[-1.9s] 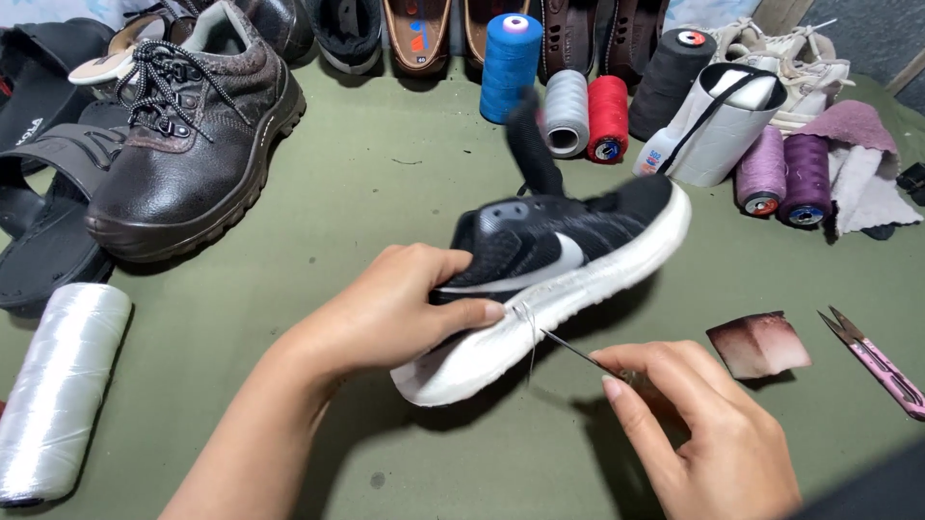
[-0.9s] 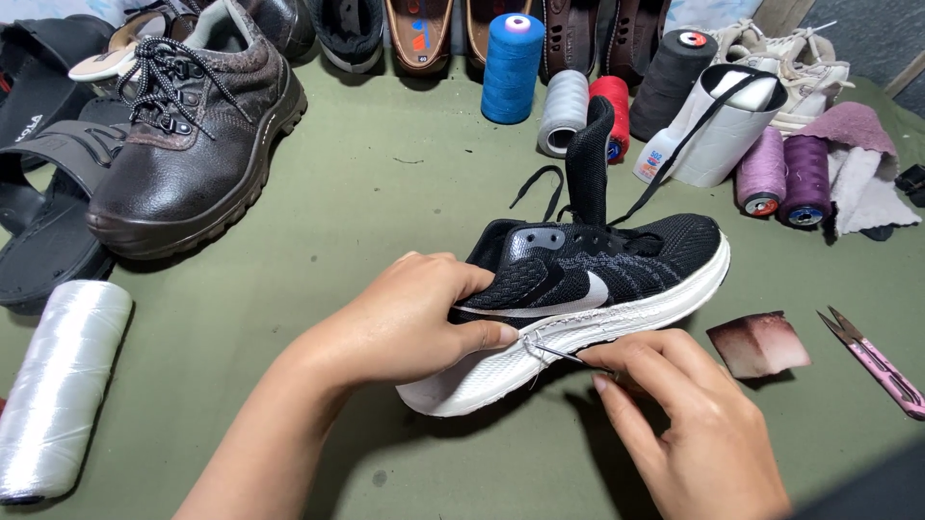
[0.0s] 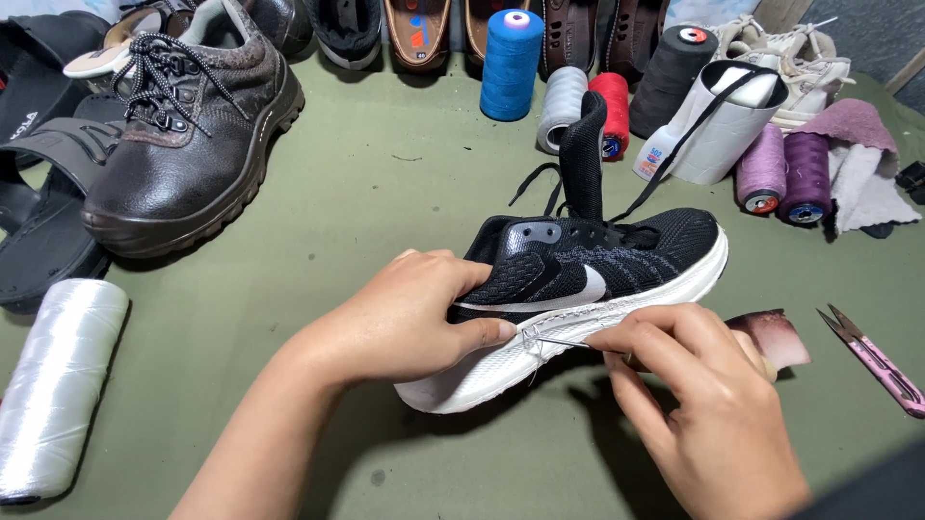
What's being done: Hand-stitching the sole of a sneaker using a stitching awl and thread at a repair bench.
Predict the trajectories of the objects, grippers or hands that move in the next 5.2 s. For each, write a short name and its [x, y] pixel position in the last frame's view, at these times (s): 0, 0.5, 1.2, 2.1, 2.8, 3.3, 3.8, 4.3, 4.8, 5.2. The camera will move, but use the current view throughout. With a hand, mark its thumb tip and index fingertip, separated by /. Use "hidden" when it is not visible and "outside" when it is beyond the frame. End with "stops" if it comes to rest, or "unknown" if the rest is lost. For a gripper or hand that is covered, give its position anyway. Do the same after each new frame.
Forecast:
stitching awl with wooden handle: [619, 354] [612, 353] [623, 356] [615, 422] [618, 417] [625, 411] [623, 398] stops
strand of white thread: [535, 352] [537, 353] [537, 354] [537, 360] [535, 359] [538, 360] [534, 359] [527, 367] [534, 370] [537, 371]
right hand: [610, 361]/[595, 345] [599, 362]/[584, 347] [608, 359]/[592, 354] [601, 410]/[587, 400] [605, 407]/[593, 397] [608, 404]/[599, 391] [606, 403]/[594, 382] stops

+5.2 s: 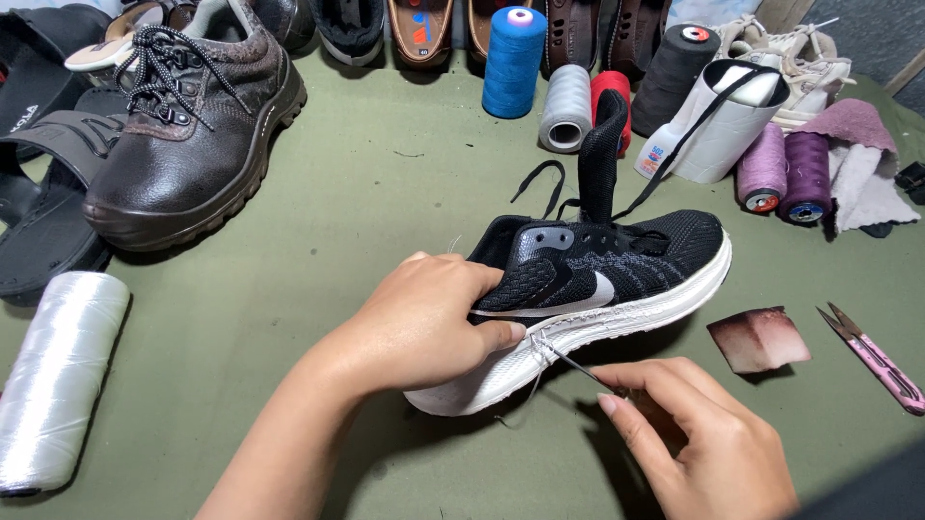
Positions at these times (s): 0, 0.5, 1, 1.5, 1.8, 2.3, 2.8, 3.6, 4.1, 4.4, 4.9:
black sneaker with white sole: [575, 295] [576, 295] [576, 296] [575, 296] [575, 295] [576, 295] [568, 287] [519, 248] [547, 280] [543, 285] [530, 286]
stitching awl with wooden handle: [624, 396] [626, 406] [628, 400] [622, 396] [619, 396] [617, 391] [602, 368] [638, 377] [681, 450] stops
strand of white thread: [539, 368] [544, 368] [546, 368] [534, 370] [528, 368] [528, 365] [525, 350] hidden hidden [576, 309] [565, 324]
left hand: [516, 328]/[483, 328] [517, 331]/[483, 327] [516, 331]/[480, 328] [517, 330]/[483, 328] [516, 331]/[480, 328] [517, 329]/[482, 329] [510, 320]/[483, 316] [492, 268]/[493, 261] [542, 315]/[490, 349] [542, 320]/[488, 360] [491, 312]/[467, 365]
right hand: [610, 398]/[597, 380] [618, 399]/[604, 386] [617, 394]/[602, 376] [609, 395]/[596, 378] [610, 393]/[597, 379] [604, 391]/[595, 373] [585, 369]/[578, 348] [618, 396]/[607, 381] [621, 339]/[619, 298] [588, 332]/[594, 323] [591, 339]/[596, 359]

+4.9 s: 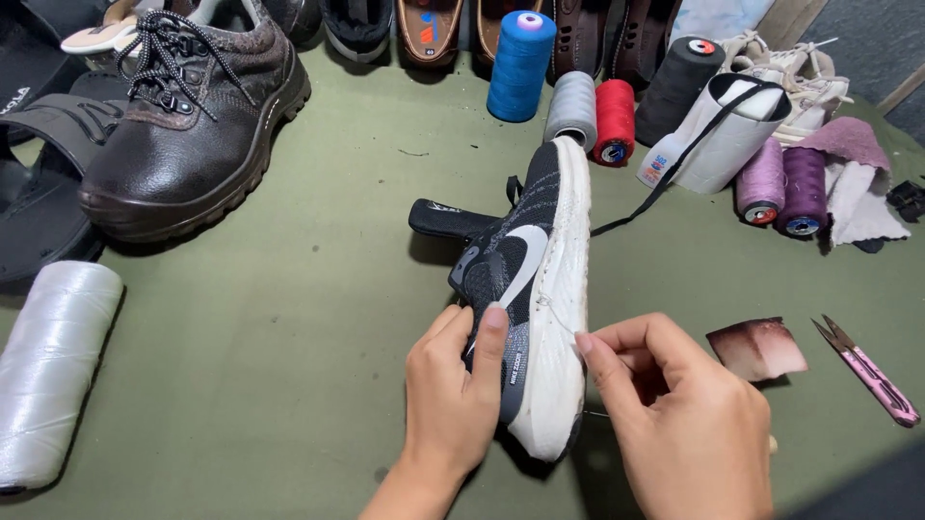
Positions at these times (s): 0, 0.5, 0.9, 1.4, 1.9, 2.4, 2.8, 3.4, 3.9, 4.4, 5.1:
strand of white thread: [567, 328] [551, 324] [551, 324] [543, 326] [531, 331] [537, 331] [548, 335] [550, 335] [552, 335] [559, 335] [545, 337]
left hand: [493, 314]/[467, 367] [443, 299]/[475, 354] [444, 298]/[471, 329] [452, 309]/[454, 325] [446, 331]/[445, 312] [451, 324]/[437, 315] [454, 320]/[441, 314] [454, 328]/[443, 314] [456, 325]/[445, 318] [460, 323]/[449, 319] [463, 336]/[445, 326]
right hand: [592, 344]/[596, 364] [563, 339]/[567, 341] [566, 341]/[570, 349] [558, 344]/[564, 354] [543, 343]/[551, 357] [548, 340]/[552, 364] [561, 349]/[565, 368] [570, 347]/[565, 363] [571, 347]/[564, 358] [579, 349]/[577, 357] [565, 346]/[559, 362]

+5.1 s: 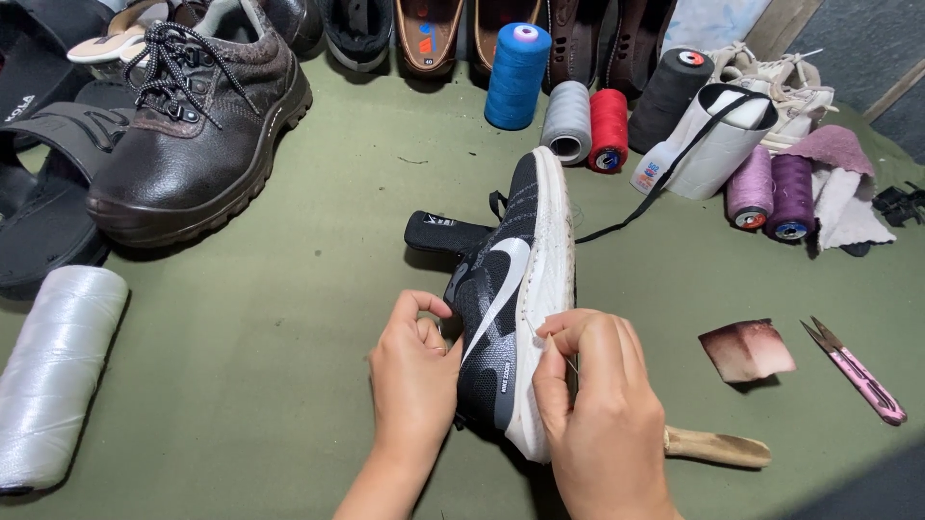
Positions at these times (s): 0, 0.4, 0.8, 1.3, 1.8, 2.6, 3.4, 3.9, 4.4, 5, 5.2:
black sneaker with white sole: [516, 296] [516, 298] [519, 294] [518, 296] [547, 284] [572, 288] [579, 284] stops
stitching awl with wooden handle: [676, 442] [676, 442] [676, 442] [676, 442] [676, 442] [688, 470] [704, 403] [684, 426] [675, 413] [680, 401] [661, 385]
strand of white thread: [545, 338] [539, 337] [542, 338] [538, 336] [560, 325] [563, 339] [563, 338] [567, 357] stops
left hand: [464, 337]/[446, 328] [460, 344]/[445, 328] [450, 350]/[426, 338] [442, 345]/[428, 327] [533, 306]/[502, 327] [541, 316]/[497, 329] [539, 304]/[479, 326] [545, 307]/[489, 339] [548, 309]/[492, 342] [551, 327]/[500, 337] [549, 324]/[494, 335]
right hand: [564, 345]/[559, 361] [555, 345]/[553, 363] [563, 341]/[555, 365] [556, 343]/[552, 360] [579, 340]/[574, 351] [654, 491]/[661, 431] [689, 429]/[734, 380] [663, 442]/[680, 411] [654, 425]/[667, 398] [644, 416]/[634, 404] [647, 404]/[635, 386]

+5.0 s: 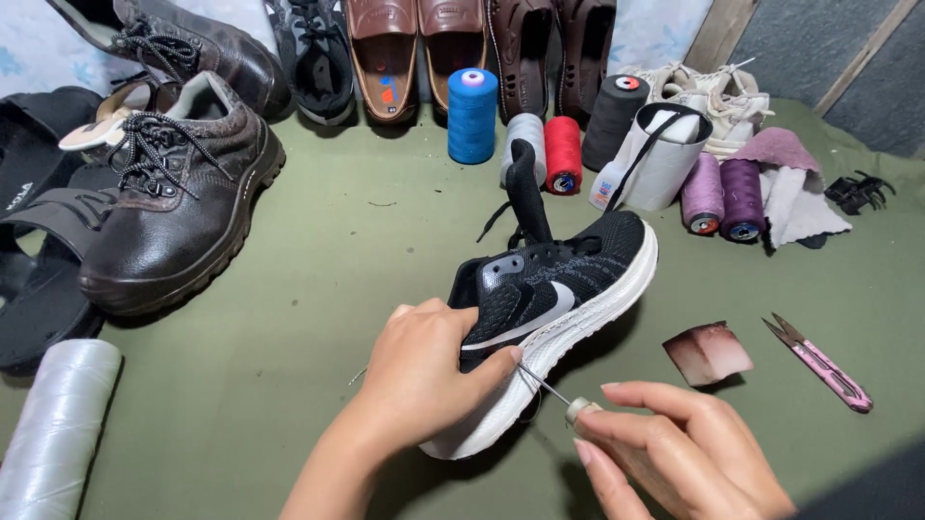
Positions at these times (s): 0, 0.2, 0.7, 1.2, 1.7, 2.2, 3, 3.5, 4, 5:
black sneaker with white sole: [546, 315] [542, 310] [519, 276] [518, 277] [530, 284] [534, 289] [527, 285] [533, 288] [533, 291] [537, 297]
stitching awl with wooden handle: [590, 419] [572, 408] [559, 332] [555, 363] [568, 376] [574, 375] [570, 369] [574, 380] stops
strand of white thread: [533, 387] [530, 385] [510, 337] [511, 343] [517, 352] [519, 356] [523, 350] [525, 355] stops
left hand: [514, 352]/[469, 366] [512, 350]/[462, 366] [486, 303]/[456, 316] [491, 305]/[475, 311] [504, 315]/[462, 332] [506, 321]/[449, 334] [508, 321]/[447, 329] [513, 322]/[453, 340] stops
right hand: [593, 432]/[580, 422] [590, 421]/[578, 405] [558, 339]/[563, 325] [534, 392]/[531, 353] [573, 401]/[544, 365] [589, 403]/[561, 370] [583, 390]/[553, 366] [579, 406]/[548, 391] [571, 396]/[544, 377] [574, 395]/[561, 401]

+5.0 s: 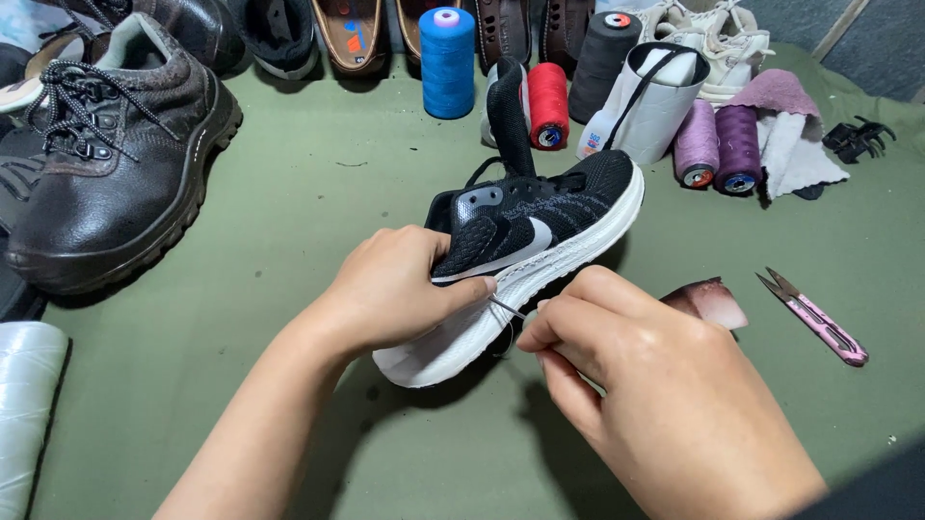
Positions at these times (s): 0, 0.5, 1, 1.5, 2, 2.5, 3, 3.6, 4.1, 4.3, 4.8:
stitching awl with wooden handle: [556, 338] [553, 316] [555, 312] [561, 314] [538, 322] [561, 343] [568, 341] [592, 334] [587, 325] stops
left hand: [488, 289]/[432, 299] [480, 281]/[427, 298] [482, 282]/[438, 296] [482, 283]/[443, 297] [479, 271]/[413, 295] [473, 300]/[421, 307] [482, 317]/[427, 311] [498, 327]/[428, 308] [495, 326]/[429, 309] [494, 323]/[417, 298] [491, 323]/[449, 308]
right hand: [556, 357]/[542, 364] [550, 338]/[546, 346] [556, 342]/[545, 343] [556, 325]/[549, 311] [544, 327]/[553, 351] [556, 349]/[555, 341] [567, 360]/[559, 334] [584, 357]/[580, 327] [581, 334]/[573, 327] [580, 346]/[570, 320] [583, 344]/[570, 319]

